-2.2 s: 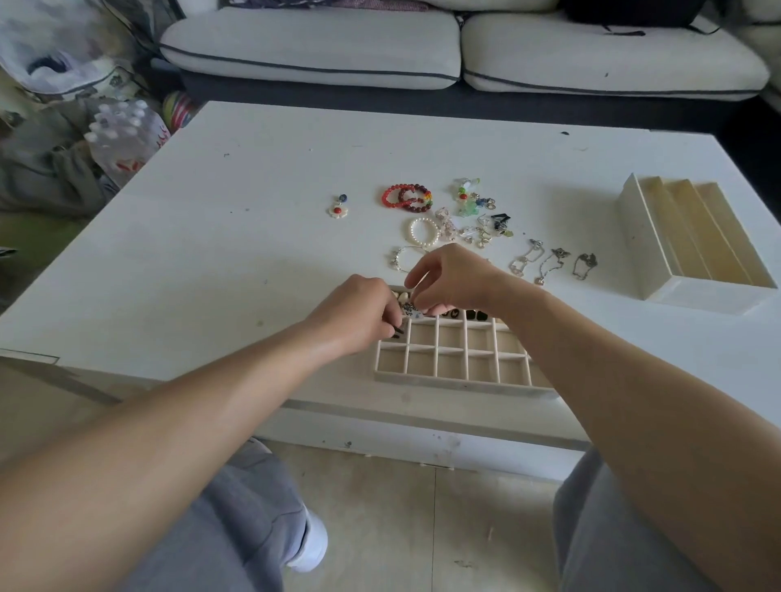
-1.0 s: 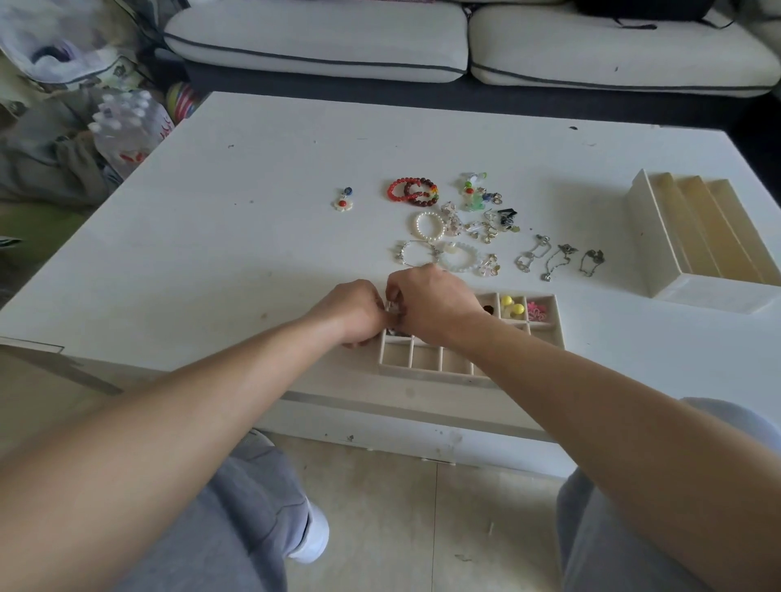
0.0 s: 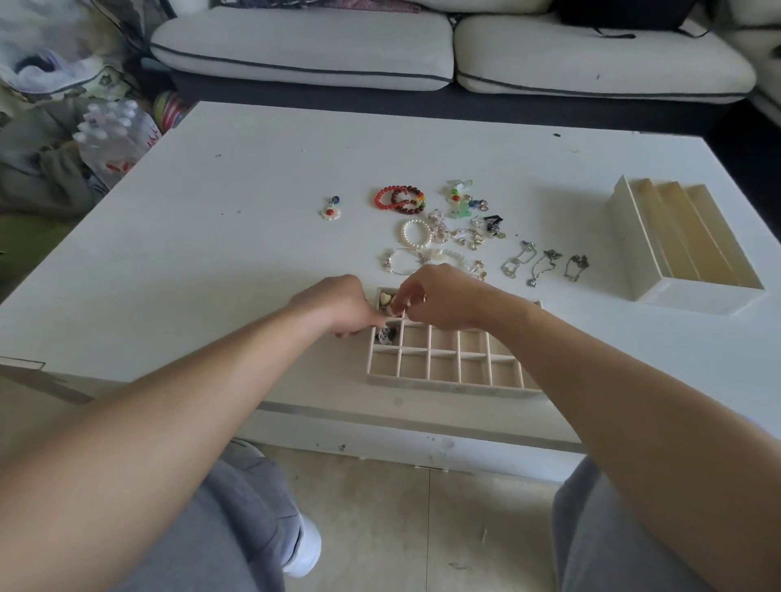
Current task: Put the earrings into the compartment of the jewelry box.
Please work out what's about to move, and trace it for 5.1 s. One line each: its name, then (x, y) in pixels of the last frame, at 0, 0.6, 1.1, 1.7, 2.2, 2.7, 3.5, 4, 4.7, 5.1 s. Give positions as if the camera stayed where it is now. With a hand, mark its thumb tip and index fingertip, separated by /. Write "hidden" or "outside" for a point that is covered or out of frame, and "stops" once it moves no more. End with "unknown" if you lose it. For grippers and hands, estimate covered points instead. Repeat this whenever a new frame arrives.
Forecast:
black and silver dangling earring: (493, 226) (493, 226) (493, 226) (493, 227) (490, 234) (483, 232) (484, 202) (421, 260) (392, 305) (388, 302)
left hand: (392, 318)/(361, 328) (428, 259)/(422, 263) (458, 228)/(465, 219) (470, 224)/(475, 220) (463, 226)/(468, 225) (462, 229)/(470, 217) (464, 207)/(466, 199) (403, 252)/(408, 241) (361, 294)/(371, 290) (359, 286)/(371, 294)
right hand: (411, 307)/(392, 315) (516, 258)/(495, 260) (530, 241)/(497, 212) (504, 238)/(502, 248) (489, 252)/(491, 246) (481, 236)/(483, 234) (479, 200)/(485, 214) (423, 269)/(427, 281) (415, 309)/(411, 317) (408, 319)/(404, 327)

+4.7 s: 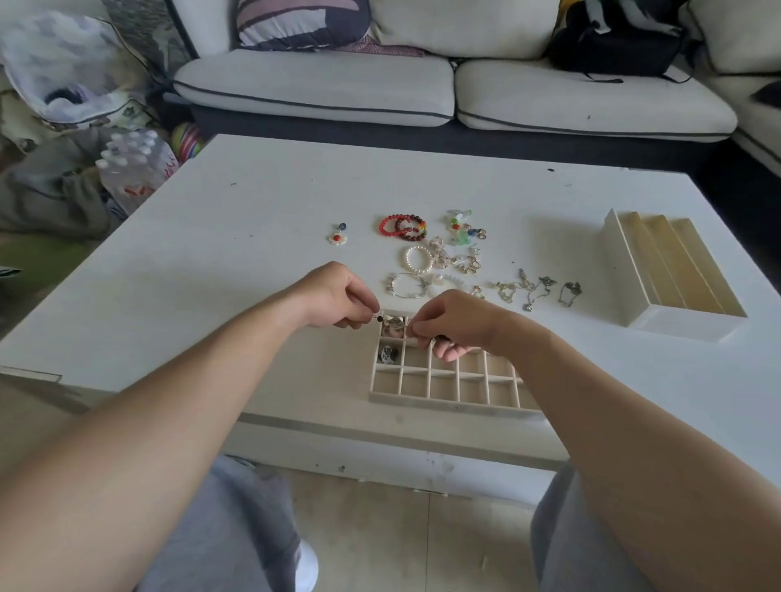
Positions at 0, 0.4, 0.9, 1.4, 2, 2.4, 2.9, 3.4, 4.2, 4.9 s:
black and silver dangling earring: (395, 326) (392, 323) (385, 324) (381, 326) (386, 337) (388, 347) (389, 349) (387, 349) (391, 351) (391, 356)
left hand: (366, 315)/(376, 311) (364, 308)/(375, 315) (372, 304)/(388, 309) (372, 308)/(381, 313) (379, 314)/(388, 322) (376, 326)/(390, 329) (377, 333)/(383, 328) (388, 337)/(395, 330) (368, 333)/(390, 337) (371, 341)/(390, 356)
right hand: (416, 330)/(413, 338) (410, 339)/(406, 347) (408, 358)/(409, 357) (407, 359)/(395, 355) (401, 332)/(397, 332) (405, 341)/(410, 355) (404, 350)/(410, 352) (405, 349)/(406, 348) (408, 335)/(397, 339) (403, 344)/(388, 349)

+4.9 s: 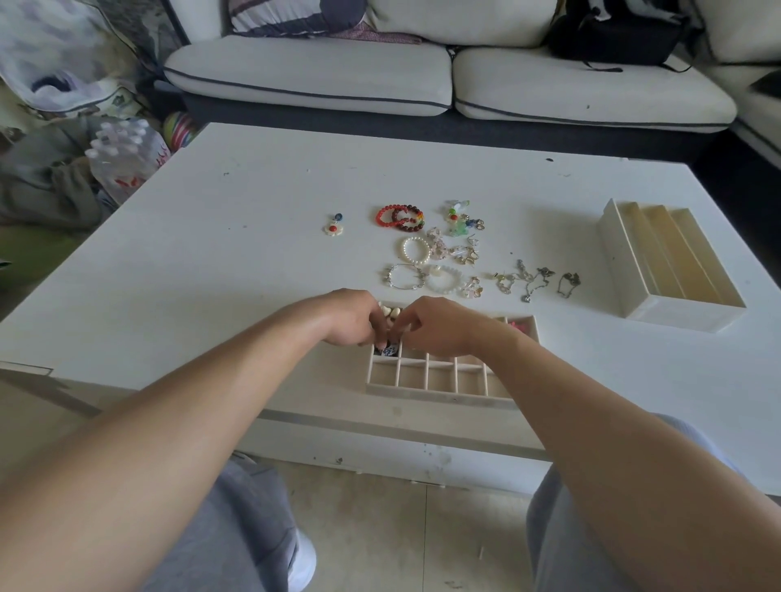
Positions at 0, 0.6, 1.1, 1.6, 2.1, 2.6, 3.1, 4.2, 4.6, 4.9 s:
small gold earring: (475, 292) (475, 292) (475, 292) (479, 293) (484, 293) (487, 248) (489, 246) (474, 253) (443, 281) (421, 309)
left hand: (368, 332)/(388, 347) (389, 304)/(401, 314) (439, 264)/(454, 272) (451, 257)/(463, 264) (449, 268)/(455, 278) (483, 255)/(484, 247) (482, 247)/(487, 246) (468, 263)/(474, 250) (438, 287)/(436, 270) (419, 319)/(416, 302)
right hand: (401, 336)/(385, 341) (432, 307)/(413, 314) (504, 278)/(489, 277) (483, 294)/(481, 293) (492, 297)/(486, 298) (486, 259)/(486, 252) (491, 253)/(491, 245) (480, 249)/(473, 248) (442, 284)/(443, 274) (425, 318)/(425, 308)

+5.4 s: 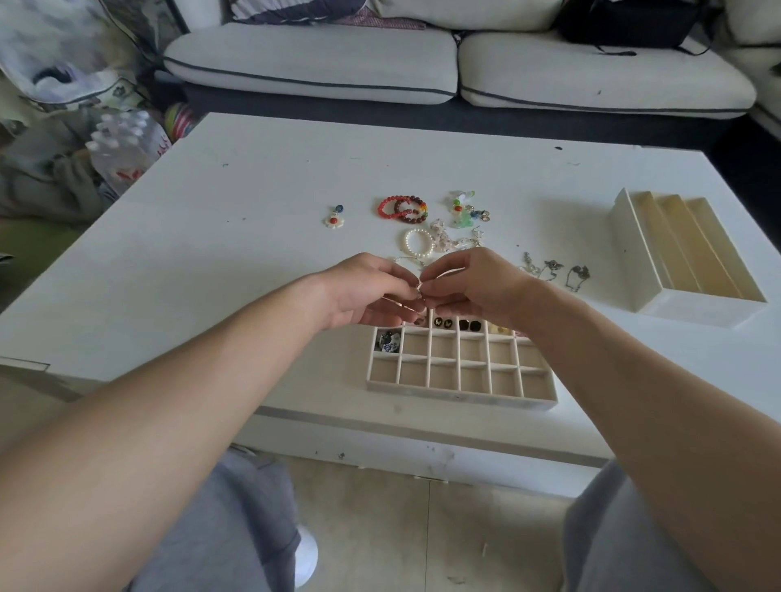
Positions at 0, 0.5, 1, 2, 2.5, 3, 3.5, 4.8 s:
small gold earring: (419, 290) (416, 300) (410, 333) (412, 344) stops
small gold earring: (479, 274) (479, 274) (479, 274) (479, 274) (479, 274) (479, 274) (479, 278) (491, 244)
left hand: (414, 298)/(419, 290) (417, 303)/(415, 294) (376, 294)/(379, 301) (372, 322)/(375, 323) (386, 284)/(391, 282) (450, 253)/(465, 249) (456, 253)/(465, 246) (490, 250)/(489, 237)
right hand: (422, 293)/(423, 282) (416, 301)/(412, 285) (413, 338)/(420, 326) (432, 326)/(423, 325) (472, 292)/(468, 285) (497, 264)/(488, 262) (488, 274)/(477, 273) (493, 249)/(495, 241)

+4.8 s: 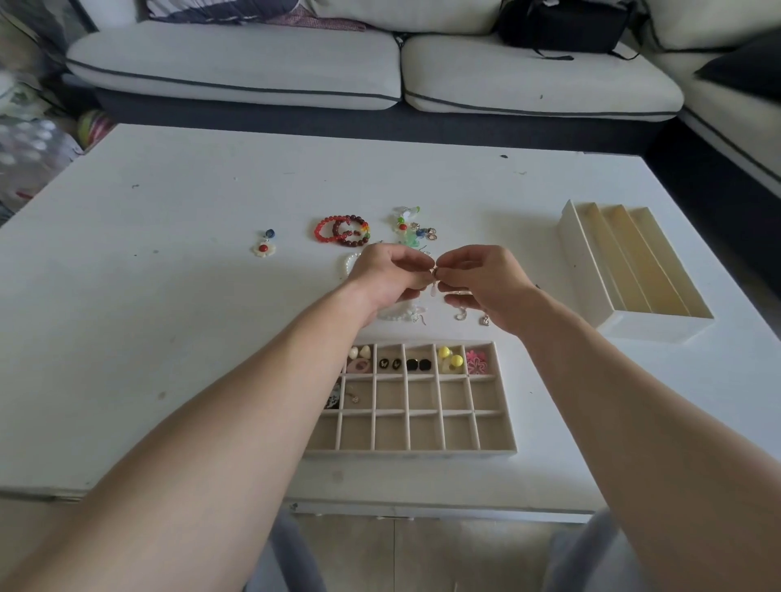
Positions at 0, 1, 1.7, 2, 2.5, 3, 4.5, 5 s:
small gold earring: (434, 273) (426, 272) (385, 299) (362, 308) (353, 316) (355, 334) (361, 370) (365, 360)
left hand: (434, 279)/(432, 265) (423, 275)/(419, 262) (381, 300)/(378, 283) (358, 306)/(349, 289) (352, 305)/(347, 287) (361, 321)/(356, 307) (363, 351)/(365, 352) (368, 340)/(366, 343)
right hand: (437, 277)/(438, 269) (439, 299)/(434, 290) (392, 305)/(390, 299) (378, 309)/(370, 298) (362, 317)/(364, 305) (364, 336)/(361, 326) (366, 365)/(378, 349) (390, 347)/(387, 341)

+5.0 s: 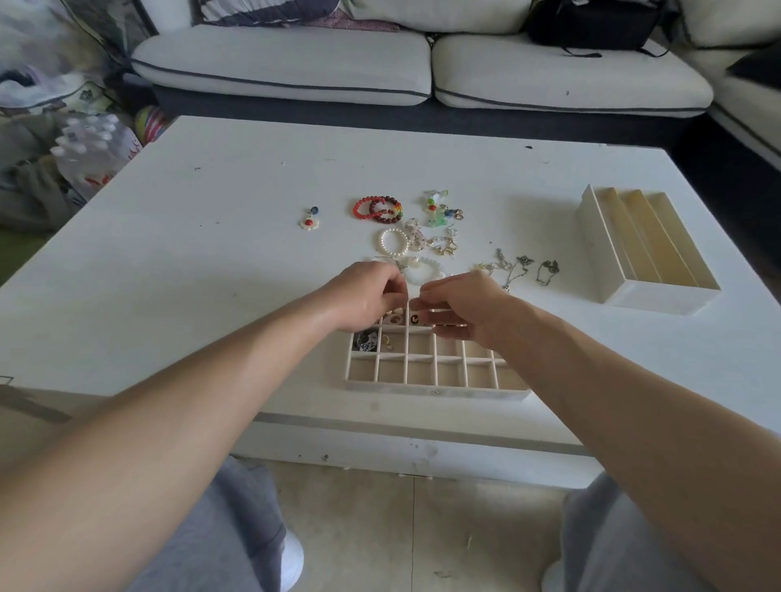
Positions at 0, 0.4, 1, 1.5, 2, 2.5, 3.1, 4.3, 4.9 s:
small gold earring: (402, 308) (398, 336) (401, 340) (400, 341) (396, 342) (395, 342) (394, 342) (393, 349) (393, 349)
left hand: (403, 294)/(402, 297) (406, 323)/(401, 325) (402, 330)/(403, 334) (404, 330)/(399, 328) (364, 327)/(385, 333) (376, 338)/(397, 338) (371, 341)/(397, 347) (443, 248)/(444, 239) (451, 248)/(457, 250)
right hand: (423, 299)/(420, 294) (454, 286)/(449, 287) (448, 294)/(443, 295) (441, 298)/(437, 298) (422, 322)/(395, 332) (411, 337)/(387, 342) (410, 335)/(386, 339) (521, 258)/(500, 254) (491, 254)/(475, 249)

